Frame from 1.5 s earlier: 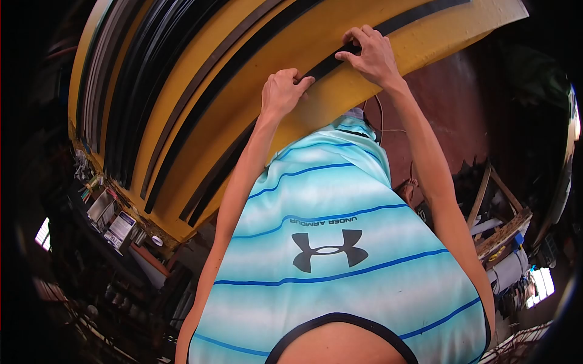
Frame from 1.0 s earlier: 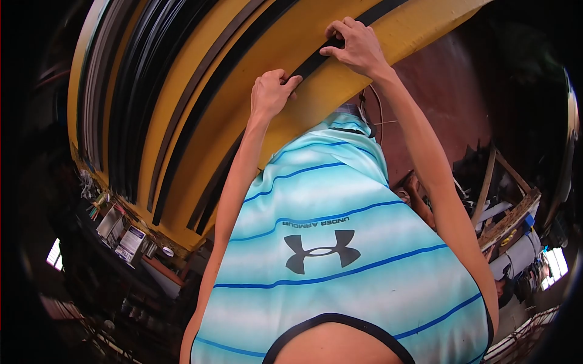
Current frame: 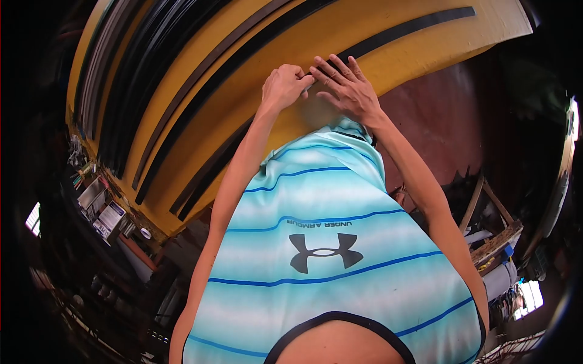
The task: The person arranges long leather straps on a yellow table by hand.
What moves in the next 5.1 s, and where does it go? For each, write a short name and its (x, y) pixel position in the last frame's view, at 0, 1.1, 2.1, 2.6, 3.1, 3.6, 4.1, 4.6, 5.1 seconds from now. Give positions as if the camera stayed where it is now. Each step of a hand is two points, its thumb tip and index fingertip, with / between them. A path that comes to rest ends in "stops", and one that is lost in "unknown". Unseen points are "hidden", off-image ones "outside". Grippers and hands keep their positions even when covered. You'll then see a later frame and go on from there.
long black leather strap with brown backing: (314, 75) (318, 73) (313, 77) (314, 77) (312, 80) (312, 80) (311, 80) (305, 86) (317, 79)
left hand: (313, 79)/(303, 87) (306, 84)/(303, 87) (291, 94)/(282, 100) (303, 83)/(293, 92) stops
right hand: (319, 96)/(312, 68) (342, 67)/(326, 56) (347, 66)/(338, 56) (328, 68)/(331, 64) (323, 73)/(334, 65) (322, 76)/(335, 65) (321, 75)/(334, 64) (306, 108)/(300, 76) (361, 64)/(361, 37)

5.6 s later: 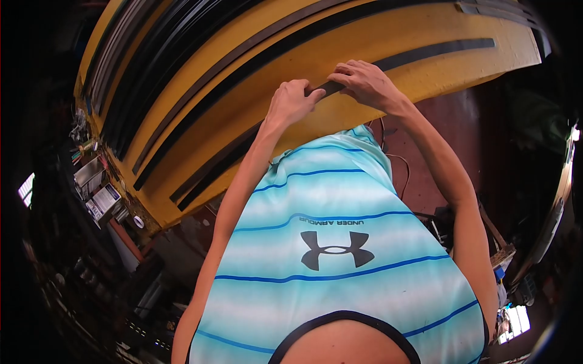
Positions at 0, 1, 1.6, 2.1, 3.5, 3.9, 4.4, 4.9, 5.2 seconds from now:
long black leather strap with brown backing: (330, 87) (338, 84) (334, 86) (332, 86) (321, 90) (337, 86) (325, 91) (321, 95) (318, 95)
left hand: (323, 93)/(310, 99) (321, 92)/(312, 97) (321, 94)/(306, 101) (320, 93)/(306, 101) (317, 90)/(305, 97) (319, 95)/(309, 102) (320, 96)/(308, 102) (308, 110)/(303, 104) (287, 103)/(283, 89)
right hand: (344, 92)/(331, 78) (362, 84)/(358, 72) (349, 81)/(357, 77) (345, 84)/(358, 77) (320, 113)/(316, 85) (357, 90)/(352, 68) (336, 98)/(325, 83) (341, 90)/(329, 80) (353, 87)/(339, 75)

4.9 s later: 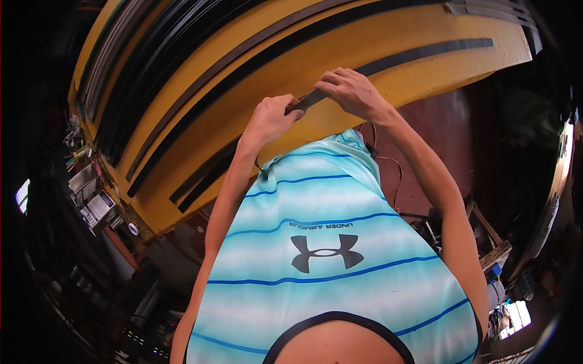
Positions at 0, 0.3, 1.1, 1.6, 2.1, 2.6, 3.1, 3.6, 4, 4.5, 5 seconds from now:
long black leather strap with brown backing: (312, 98) (309, 98) (292, 107) (285, 109) (299, 100) (298, 99) (305, 96) (316, 93) (320, 90) (317, 90) (314, 92)
left hand: (300, 114)/(296, 108) (280, 107)/(275, 94) (290, 118)/(278, 107) (261, 138)/(245, 131) (289, 108)/(278, 100) (284, 104)/(278, 95) (285, 106)/(280, 109) (296, 103)/(290, 107) (303, 101)/(290, 109) stops
right hand: (332, 93)/(320, 84) (344, 90)/(330, 78) (306, 107)/(297, 94) (316, 99)/(304, 88) (316, 99)/(305, 87) (318, 98)/(311, 85) (337, 92)/(329, 78) (347, 88)/(338, 73) (348, 86)/(337, 73) (336, 90)/(338, 79) (329, 86)/(339, 77)

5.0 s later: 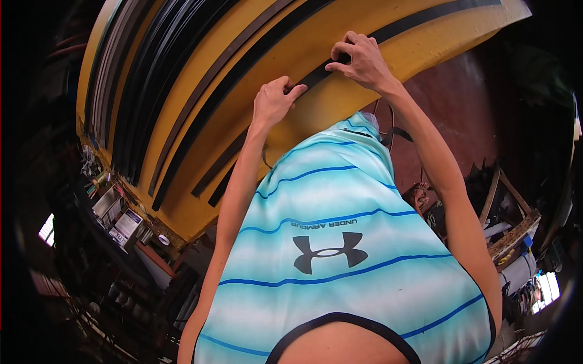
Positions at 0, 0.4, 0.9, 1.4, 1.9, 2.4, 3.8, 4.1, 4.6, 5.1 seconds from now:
long black leather strap with brown backing: (315, 76) (315, 77) (312, 79) (311, 79) (312, 79) (310, 80) (312, 77) (305, 80) (301, 85) (299, 87)
left hand: (305, 87)/(291, 95) (306, 86)/(290, 96) (306, 86)/(289, 96) (303, 87)/(289, 94) (304, 87)/(289, 94) (305, 85)/(293, 93) (298, 91)/(292, 93) (290, 99)/(288, 93) (290, 97)/(281, 105) (290, 99)/(281, 107)
right hand: (329, 67)/(338, 57) (327, 67)/(332, 61) (321, 72)/(330, 61) (321, 71)/(330, 60) (321, 72)/(330, 62) (310, 97)/(304, 77) (338, 64)/(323, 58) (343, 61)/(327, 55) (312, 76)/(320, 67) (312, 78)/(323, 68)

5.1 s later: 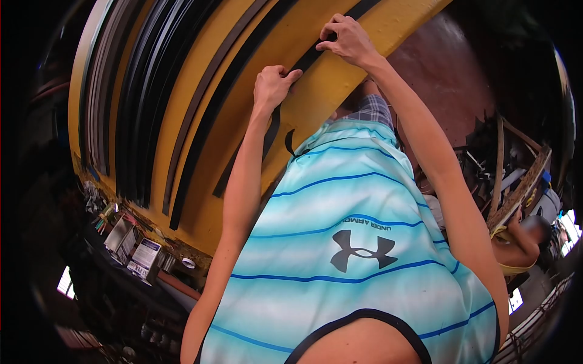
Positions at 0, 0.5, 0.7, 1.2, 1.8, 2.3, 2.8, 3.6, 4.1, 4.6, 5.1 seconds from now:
left hand: (300, 72)/(291, 84) (301, 73)/(293, 84) (300, 73)/(291, 85) (299, 73)/(290, 84) (302, 71)/(295, 84) (300, 74)/(296, 81) (290, 89)/(284, 89) (299, 74)/(294, 89) stops
right hand: (318, 47)/(326, 37) (319, 47)/(327, 37) (318, 47)/(326, 38) (312, 58)/(310, 42) (344, 42)/(335, 19) (318, 60)/(305, 53) (333, 38)/(316, 34) (316, 50)/(319, 44) (311, 57)/(320, 44) (311, 57)/(318, 44) (308, 61)/(315, 51)

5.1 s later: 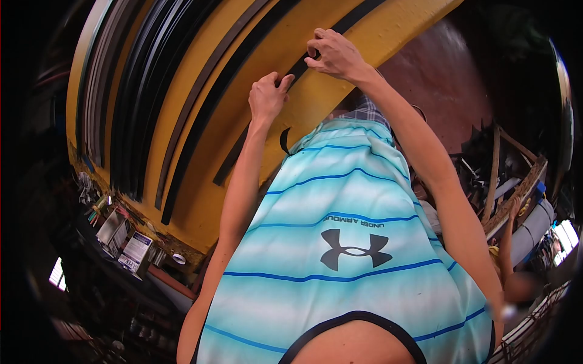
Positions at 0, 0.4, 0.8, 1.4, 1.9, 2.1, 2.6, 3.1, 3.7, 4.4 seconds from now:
long black leather strap with brown backing: (299, 68) (298, 69) (297, 71) (301, 68) (310, 59) (311, 57) (301, 70) (300, 70) (299, 75) (299, 75)
left hand: (292, 75)/(282, 90) (292, 76)/(282, 90) (293, 75)/(285, 88) (295, 76)/(286, 88) (293, 75)/(287, 89) (293, 74)/(288, 88) (292, 77)/(289, 81) (287, 89)/(284, 87) (290, 85)/(283, 96) (292, 86)/(282, 96)
right hand: (305, 62)/(313, 52) (303, 69)/(315, 53) (302, 68)/(316, 52) (301, 74)/(313, 54) (332, 59)/(324, 34) (357, 28)/(359, 5) (312, 68)/(300, 58) (329, 56)/(313, 45) (308, 63)/(318, 57) (307, 68)/(318, 56)

